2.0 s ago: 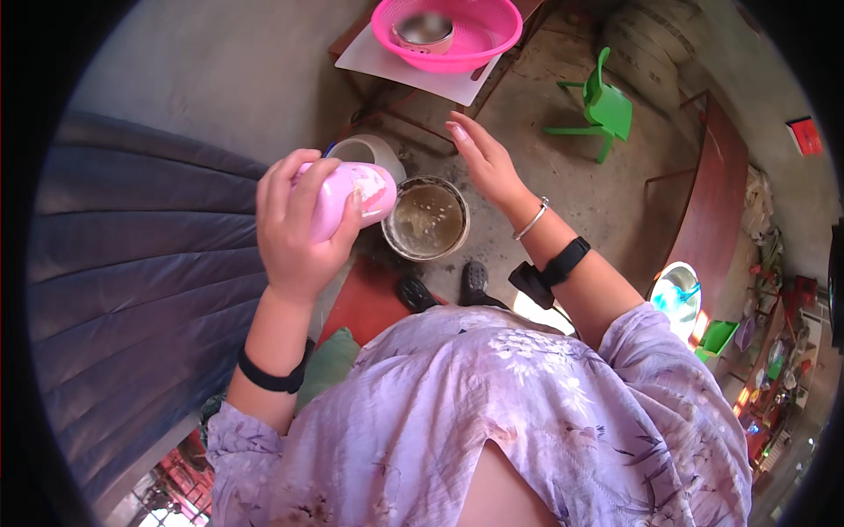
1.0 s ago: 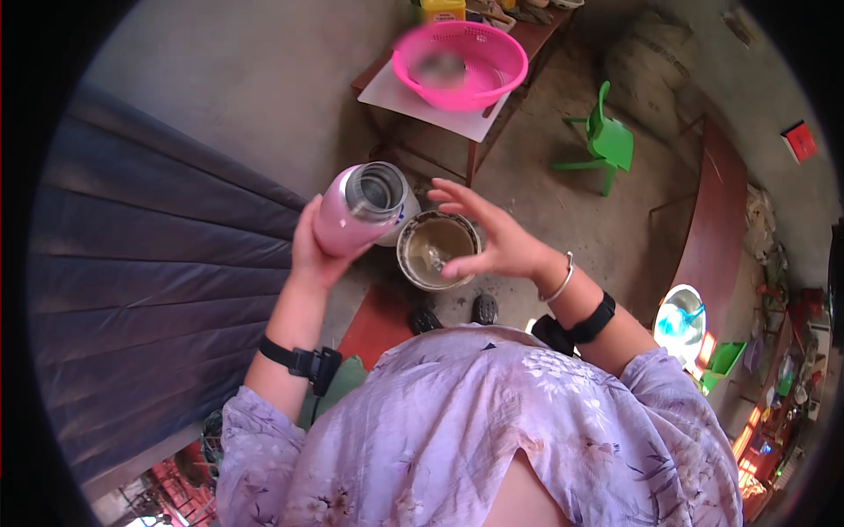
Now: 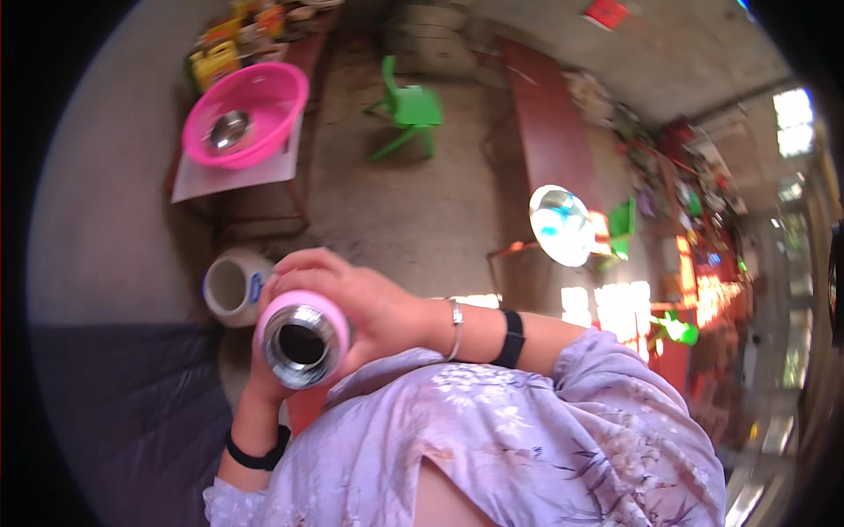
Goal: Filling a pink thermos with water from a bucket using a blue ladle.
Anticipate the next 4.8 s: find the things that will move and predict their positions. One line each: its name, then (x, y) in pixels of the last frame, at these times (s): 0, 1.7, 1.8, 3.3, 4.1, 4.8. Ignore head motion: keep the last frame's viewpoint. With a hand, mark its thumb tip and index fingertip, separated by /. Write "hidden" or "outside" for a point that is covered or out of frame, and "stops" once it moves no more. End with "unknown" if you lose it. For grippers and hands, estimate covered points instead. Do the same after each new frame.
pink thermos: (303, 335) (433, 226) (429, 230) (258, 462) (246, 431) (184, 400)
blue plastic ladle: (557, 220) (561, 219) (561, 220) (315, 199) (406, 197) (301, 245)
left hand: (337, 351)/(302, 281) (461, 240)/(421, 229) (458, 245)/(417, 233) (282, 448)/(257, 455) (272, 424)/(243, 423) (212, 398)/(181, 389)
right hand: (327, 383)/(277, 289) (565, 237)/(570, 241) (568, 241)/(573, 244) (461, 208)/(470, 216) (457, 196)/(442, 195) (377, 231)/(342, 229)

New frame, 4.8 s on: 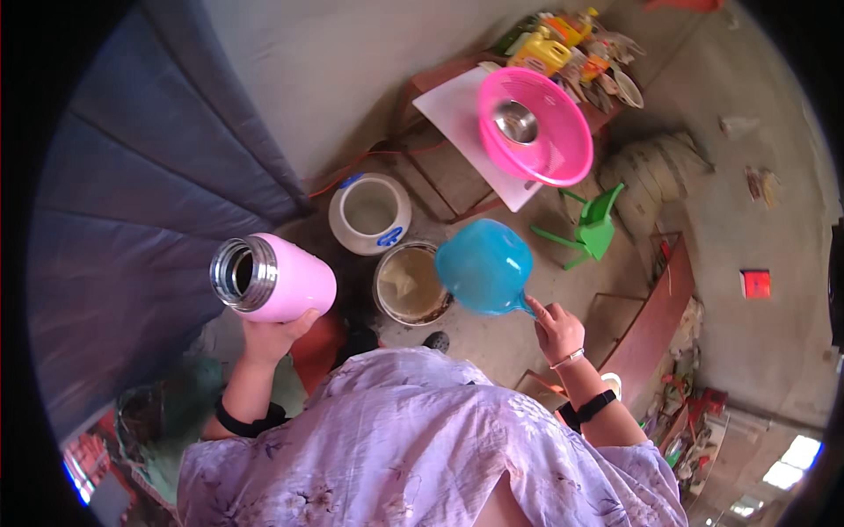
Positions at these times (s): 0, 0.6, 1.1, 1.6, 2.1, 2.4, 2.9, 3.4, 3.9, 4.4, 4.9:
pink thermos: (277, 278) (258, 349) (256, 341) (259, 326) (282, 319) (330, 291) (433, 271) (447, 275) (442, 268) stops
blue plastic ladle: (487, 269) (368, 199) (370, 198) (362, 201) (379, 188) (432, 179) (546, 229) (552, 239) (531, 233) (536, 227) (538, 225)
left hand: (314, 310)/(283, 265) (286, 363)/(254, 329) (283, 348)/(259, 326) (284, 332)/(263, 312) (313, 331)/(284, 296) (356, 309)/(319, 270) (454, 291)/(416, 256) (467, 297)/(432, 262) (463, 293)/(424, 250) (461, 290)/(423, 251) (465, 292)/(430, 257)
right hand: (540, 320)/(527, 297) (394, 223)/(395, 218) (380, 215)/(384, 215) (370, 212)/(370, 218) (400, 222)/(398, 225) (464, 240)/(461, 234) (579, 303)/(570, 293) (576, 329)/(570, 310) (558, 327)/(556, 307) (557, 328)/(560, 304) (555, 332)/(562, 310)

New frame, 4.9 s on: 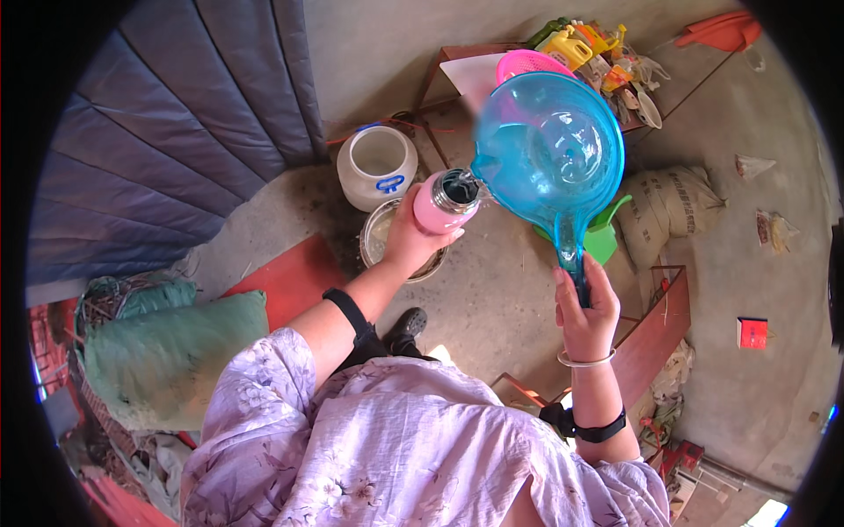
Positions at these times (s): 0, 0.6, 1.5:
pink thermos: (446, 202) (447, 194) (450, 184)
blue plastic ladle: (550, 153) (538, 155) (591, 146)
right hand: (556, 274)/(567, 254) (553, 276)/(568, 253) (602, 177)/(596, 182)

